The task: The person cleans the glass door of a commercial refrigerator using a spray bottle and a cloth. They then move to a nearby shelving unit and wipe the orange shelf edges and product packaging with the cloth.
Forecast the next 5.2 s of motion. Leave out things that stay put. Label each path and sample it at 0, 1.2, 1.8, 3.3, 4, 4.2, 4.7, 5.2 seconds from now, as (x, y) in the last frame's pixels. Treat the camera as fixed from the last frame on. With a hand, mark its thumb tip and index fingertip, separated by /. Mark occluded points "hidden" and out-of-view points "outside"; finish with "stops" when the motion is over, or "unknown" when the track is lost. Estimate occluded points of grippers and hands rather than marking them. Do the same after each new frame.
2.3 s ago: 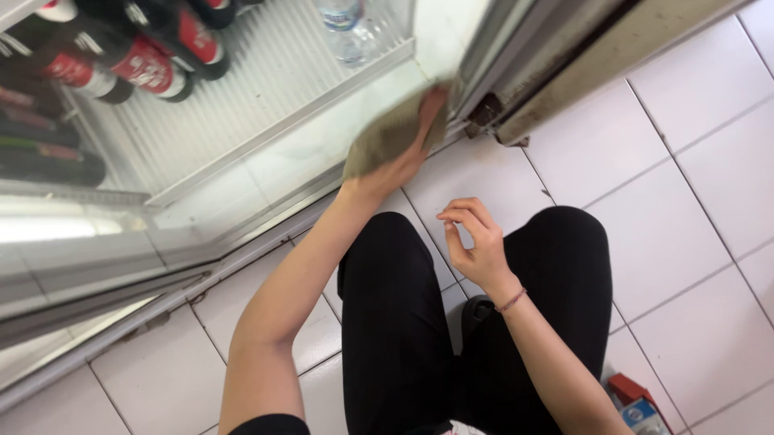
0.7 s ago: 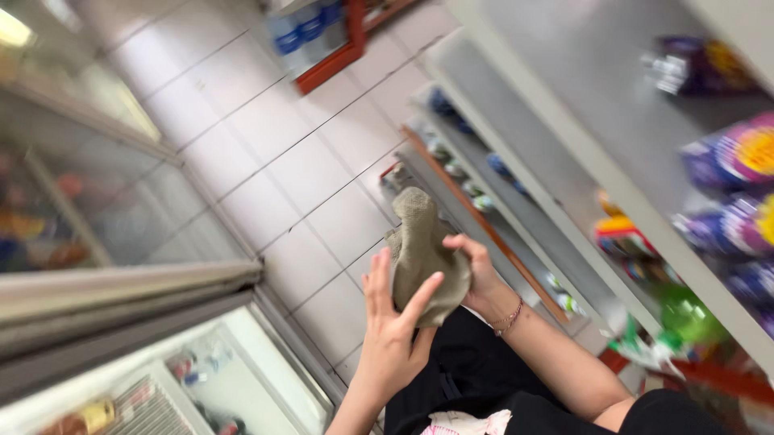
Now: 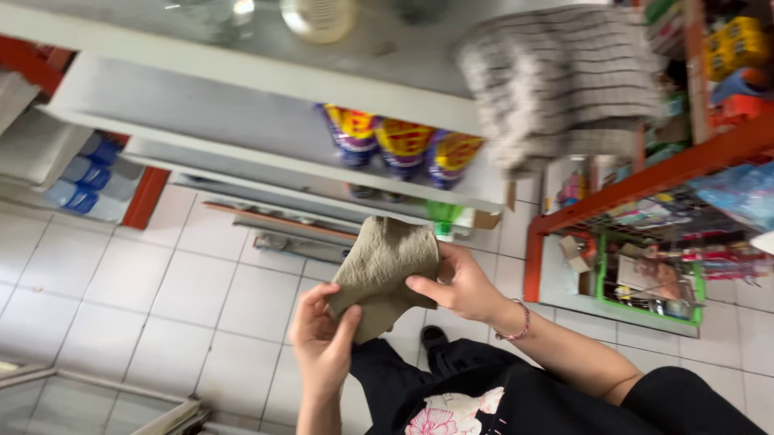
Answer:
olive green cloth: (385, 271) (606, 40) (531, 70) hidden hidden hidden hidden hidden
grey checkered cloth: (556, 85) hidden (493, 240) hidden hidden hidden hidden hidden
left hand: (354, 311)/(333, 285) (506, 57)/outside (534, 370)/(497, 249) unknown

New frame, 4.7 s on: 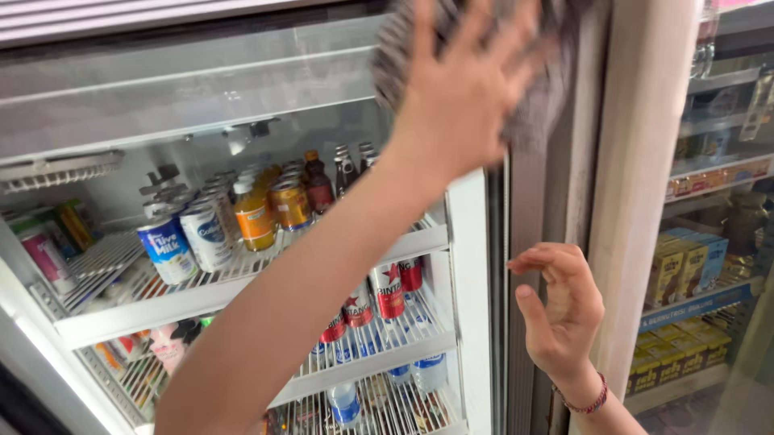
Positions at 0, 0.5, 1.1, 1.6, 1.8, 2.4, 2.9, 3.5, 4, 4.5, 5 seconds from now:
grey checkered cloth: (484, 63) (142, 185) outside (120, 340) outside outside (476, 345) outside outside outside outside
left hand: (483, 132)/(531, 60) (205, 244)/(182, 189) outside (182, 404)/(177, 355) outside outside/(423, 434) (494, 370)/(498, 344) outside outside outside outside
right hand: (523, 280)/(531, 251) (390, 319)/(392, 295) outside/(221, 419) outside outside outside outside outside outside outside outside

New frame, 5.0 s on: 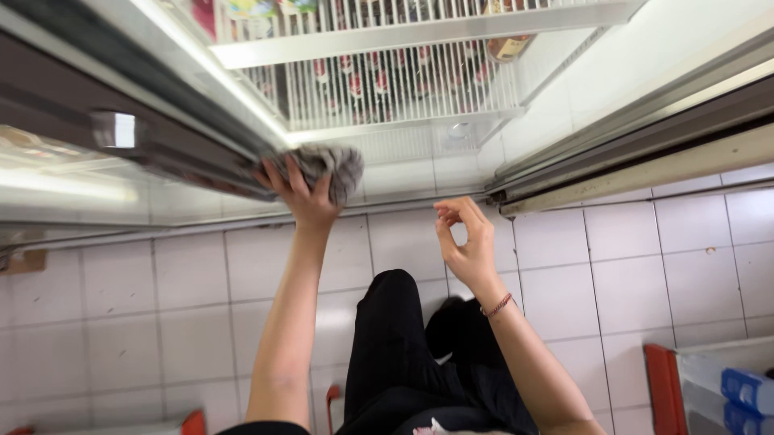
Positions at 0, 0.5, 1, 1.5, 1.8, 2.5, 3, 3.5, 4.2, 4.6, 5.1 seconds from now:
grey checkered cloth: (317, 172) (380, 128) (356, 132) (449, 147) (544, 146) (466, 181) (423, 191) (371, 163) (327, 181) (347, 209) (402, 198)
left hand: (353, 186)/(328, 166) (406, 139)/(389, 115) (405, 144)/(376, 129) (479, 160)/(491, 144) (539, 150)/(568, 147) (475, 191)/(484, 181) (430, 195)/(446, 188) (382, 168)/(391, 166) (326, 172)/(333, 170) (350, 215)/(363, 209) (404, 202)/(415, 194)
right hand: (442, 220)/(438, 206) (449, 202)/(447, 196) (454, 206)/(453, 201) (479, 208)/(480, 203) (487, 218)/(487, 213) (482, 243)/(482, 238) (454, 224)/(453, 218) (429, 220)/(428, 214) (402, 228)/(398, 221) (417, 235)/(414, 229) (440, 245)/(439, 238)

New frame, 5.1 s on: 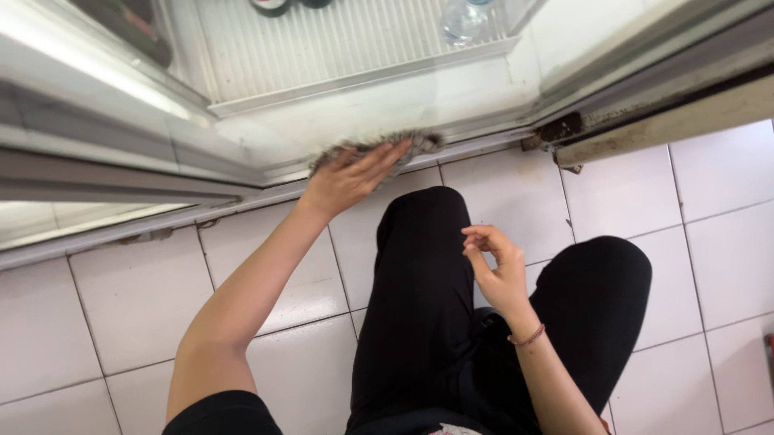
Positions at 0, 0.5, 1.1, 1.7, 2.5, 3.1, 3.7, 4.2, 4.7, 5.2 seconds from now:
grey checkered cloth: (373, 155) (527, 196) hidden hidden hidden hidden hidden hidden hidden hidden
left hand: (379, 163)/(400, 142) (482, 233)/(541, 191) unknown
right hand: (468, 245)/(464, 231) (596, 233)/(602, 210) outside unknown

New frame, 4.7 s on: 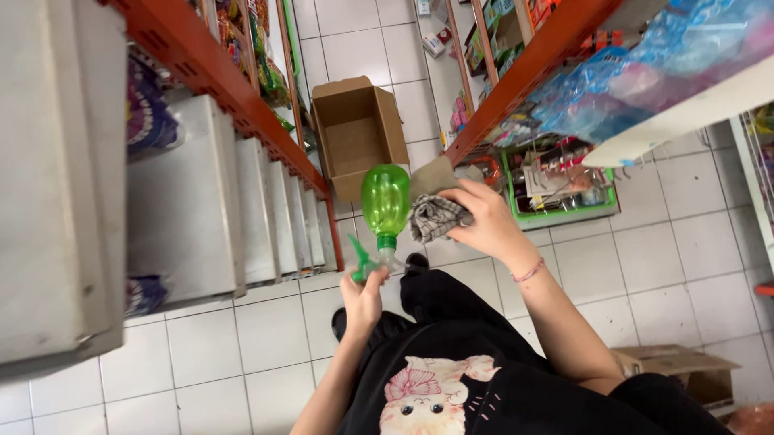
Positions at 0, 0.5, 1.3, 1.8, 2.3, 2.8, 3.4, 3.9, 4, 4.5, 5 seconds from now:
olive green cloth: (432, 176) (479, 79) outside outside outside outside outside outside outside outside outside
grey checkered cloth: (438, 217) (473, 141) outside outside outside outside outside outside outside outside outside
green spray bottle: (385, 211) (406, 144) outside outside outside outside outside outside outside outside outside
left hand: (381, 269)/(383, 277) (396, 148)/(385, 146) outside outside outside outside outside outside outside outside outside
right hand: (448, 231)/(442, 198) (491, 150)/(474, 122) outside outside outside outside outside outside outside outside outside

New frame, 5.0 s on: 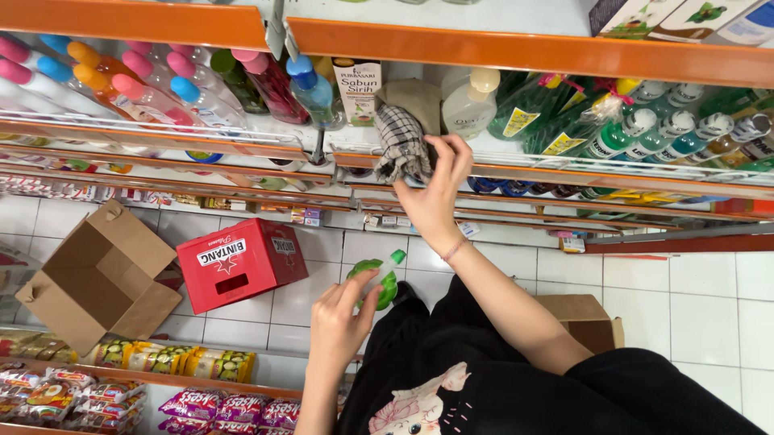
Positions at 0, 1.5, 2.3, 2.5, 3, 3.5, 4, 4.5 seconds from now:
green spray bottle: (374, 283) outside outside outside outside outside outside outside
right hand: (402, 176)/(431, 143) (415, 97)/outside (589, 97)/outside (677, 92)/outside outside outside outside outside

